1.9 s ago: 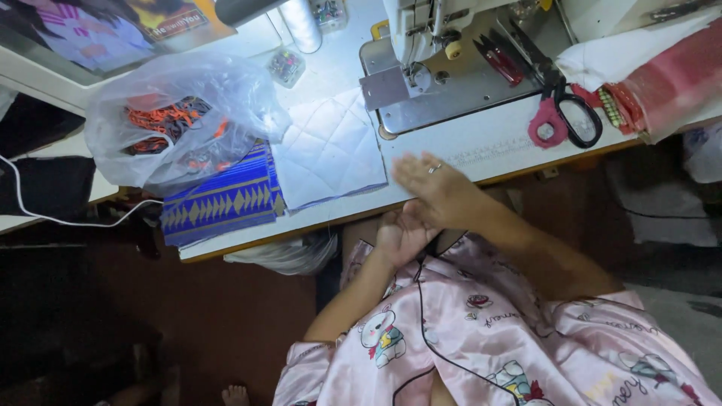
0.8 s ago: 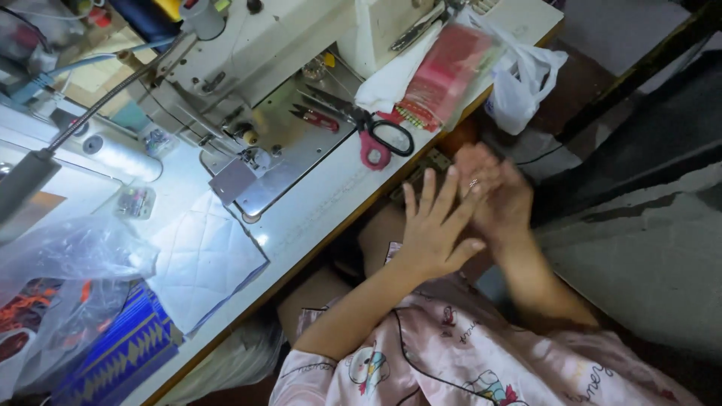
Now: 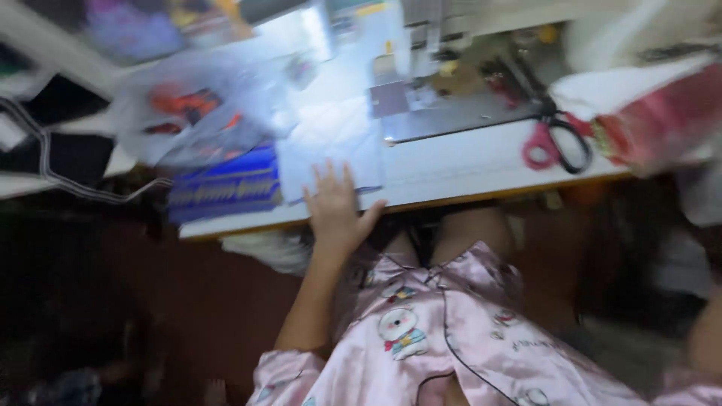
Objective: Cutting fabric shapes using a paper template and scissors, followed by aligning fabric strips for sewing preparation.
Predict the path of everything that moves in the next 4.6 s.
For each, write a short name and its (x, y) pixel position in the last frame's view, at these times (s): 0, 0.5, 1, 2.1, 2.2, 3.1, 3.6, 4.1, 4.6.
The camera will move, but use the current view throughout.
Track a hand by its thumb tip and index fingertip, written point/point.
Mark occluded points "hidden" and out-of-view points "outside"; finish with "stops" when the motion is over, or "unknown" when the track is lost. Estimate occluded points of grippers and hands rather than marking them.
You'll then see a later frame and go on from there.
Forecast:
quilted blue patterned fabric square with white backing: (329, 152) (335, 172) (376, 192) (341, 158) (339, 158) (353, 152) (343, 153) stops
left hand: (387, 203)/(347, 164) (391, 239)/(377, 207) (363, 256)/(357, 195) (295, 144)/(290, 121) (317, 145)/(307, 122) (374, 180)/(371, 141) (399, 172)/(410, 138) (391, 173)/(403, 142) (389, 170)/(402, 141)

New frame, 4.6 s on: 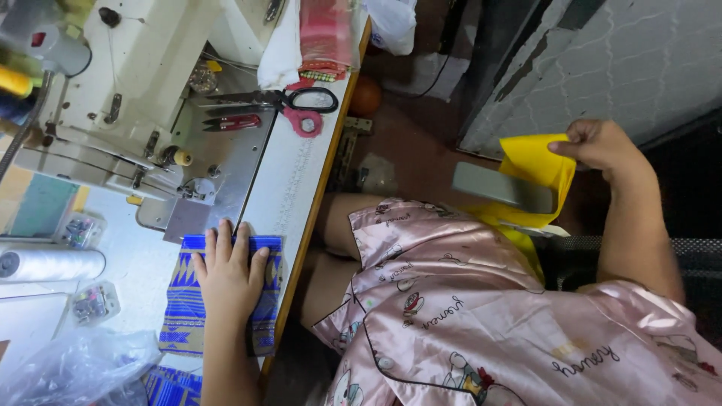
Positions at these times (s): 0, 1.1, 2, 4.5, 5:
long yellow fabric strip: (541, 175) (483, 162) (415, 159) (438, 114) (354, 98)
left hand: (263, 250)/(244, 224) (504, 169)/(496, 165) (352, 133)/(352, 128) (345, 148)/(306, 113) (365, 155)/(304, 96)
right hand: (550, 147)/(564, 150) (495, 146)/(499, 143) (558, 129)/(571, 102) unknown

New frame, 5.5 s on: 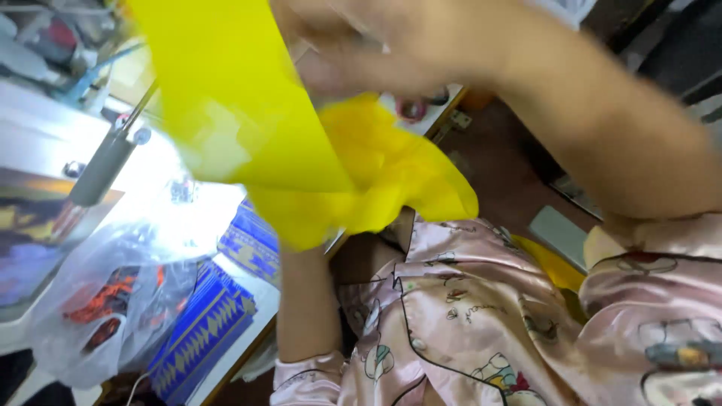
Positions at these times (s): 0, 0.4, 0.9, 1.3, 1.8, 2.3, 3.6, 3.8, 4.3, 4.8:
long yellow fabric strip: (310, 169) (314, 223) (320, 186) (380, 183) (387, 172) (380, 211) (297, 225) (287, 216) (271, 220) (286, 218)
left hand: (377, 213)/(364, 159) (315, 253)/(319, 205) (331, 192)/(360, 152) (262, 225)/(313, 184) (333, 252)/(346, 222) (291, 333)/(278, 290) (224, 226)/(175, 203) (196, 207)/(186, 197) (180, 208)/(177, 201) (193, 216)/(181, 206)
right hand: (335, 106)/(284, 68) (408, 245)/(388, 242) (588, 46)/(585, 66) (475, 164)/(459, 116) (452, 146)/(437, 132) (491, 148)/(485, 140) (212, 194)/(214, 192) (214, 185)/(219, 187) (213, 201)/(197, 188) (227, 206)/(216, 203)

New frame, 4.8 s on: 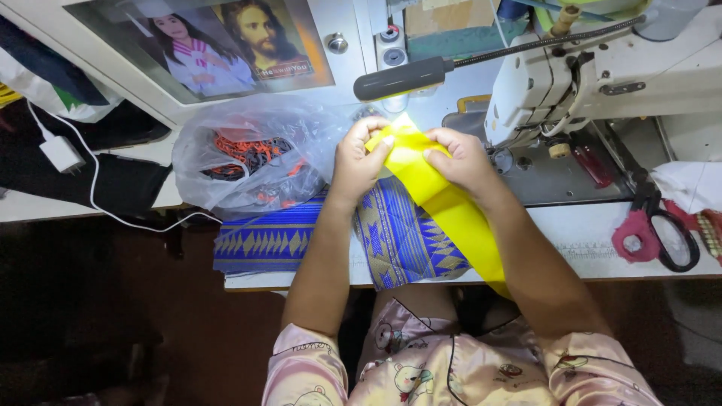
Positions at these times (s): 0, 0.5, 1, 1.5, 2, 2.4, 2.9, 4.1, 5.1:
quilted blue patterned fabric square with white backing: (406, 235) (406, 235) (406, 235) (406, 235) (406, 235) (406, 235) (431, 223) (383, 204) (438, 236)
long yellow fabric strip: (453, 209) (463, 219) (491, 237) (510, 246) (489, 253) (494, 211) (535, 246) (537, 258) (538, 254)
left hand: (388, 137)/(388, 121) (374, 170)/(406, 149) (446, 187)/(445, 179) (437, 167)/(422, 159) (456, 179)/(437, 166) (430, 166)/(424, 153) (447, 282)/(451, 229) (357, 173)/(366, 167) (489, 208)/(490, 171)
right hand: (421, 156)/(414, 144) (431, 169)/(427, 162) (482, 231)/(476, 192) (559, 296)/(556, 260) (449, 198)/(464, 159) (491, 193)/(491, 194) (534, 213)/(533, 217) stops

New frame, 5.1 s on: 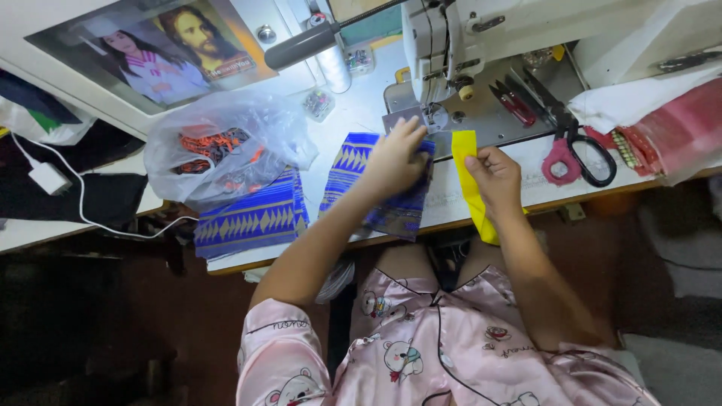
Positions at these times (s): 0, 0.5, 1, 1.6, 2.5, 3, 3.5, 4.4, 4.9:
quilted blue patterned fabric square with white backing: (378, 186) (377, 214) (390, 186) (375, 174) (369, 183) (365, 193) (351, 201) (355, 182) (370, 182)
long yellow fabric strip: (473, 189) (472, 188) (452, 178) (453, 201) (450, 202) (448, 204) (442, 207) (436, 168) (441, 178)
left hand: (428, 159)/(425, 126) (401, 175)/(399, 162) (413, 148)/(416, 117) (408, 149)/(405, 102) (406, 146)/(408, 107) (407, 151)/(412, 124) (403, 153)/(408, 138) (384, 125)/(388, 124) (377, 121)/(379, 116)
right hand: (467, 154)/(468, 159) (467, 155)/(468, 161) (432, 137)/(436, 136) (424, 151)/(417, 144) (421, 150)/(420, 148) (422, 153)/(417, 153) (416, 159)/(407, 151) (440, 174)/(429, 149) (453, 193)/(445, 182)

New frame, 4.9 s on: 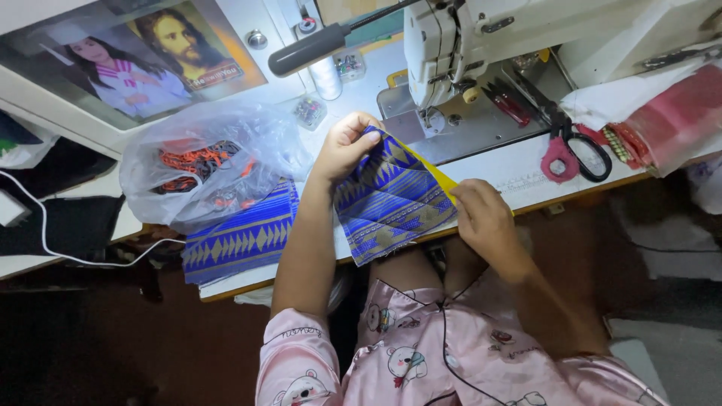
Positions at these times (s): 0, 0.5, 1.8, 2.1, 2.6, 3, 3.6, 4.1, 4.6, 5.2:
quilted blue patterned fabric square with white backing: (393, 197) (394, 192) (400, 189) (403, 187) stops
long yellow fabric strip: (447, 186) (456, 186) (456, 243) (455, 243) (471, 223) stops
left hand: (379, 132)/(381, 127) (375, 128)/(375, 125) (424, 140)/(419, 127) (426, 140)/(418, 122) (427, 141)/(418, 123) (427, 142)/(419, 125) (426, 141)/(417, 122) (426, 142)/(416, 121) (430, 140)/(419, 120) (424, 135)/(415, 117)
right hand: (458, 200)/(450, 190) (460, 197)/(465, 195) (470, 266)/(453, 230) (471, 268)/(451, 248) (436, 128)/(443, 118) (470, 122)/(471, 124) (444, 137)/(435, 125) (449, 128)/(438, 121) (432, 134)/(435, 127) (434, 133)/(434, 130)

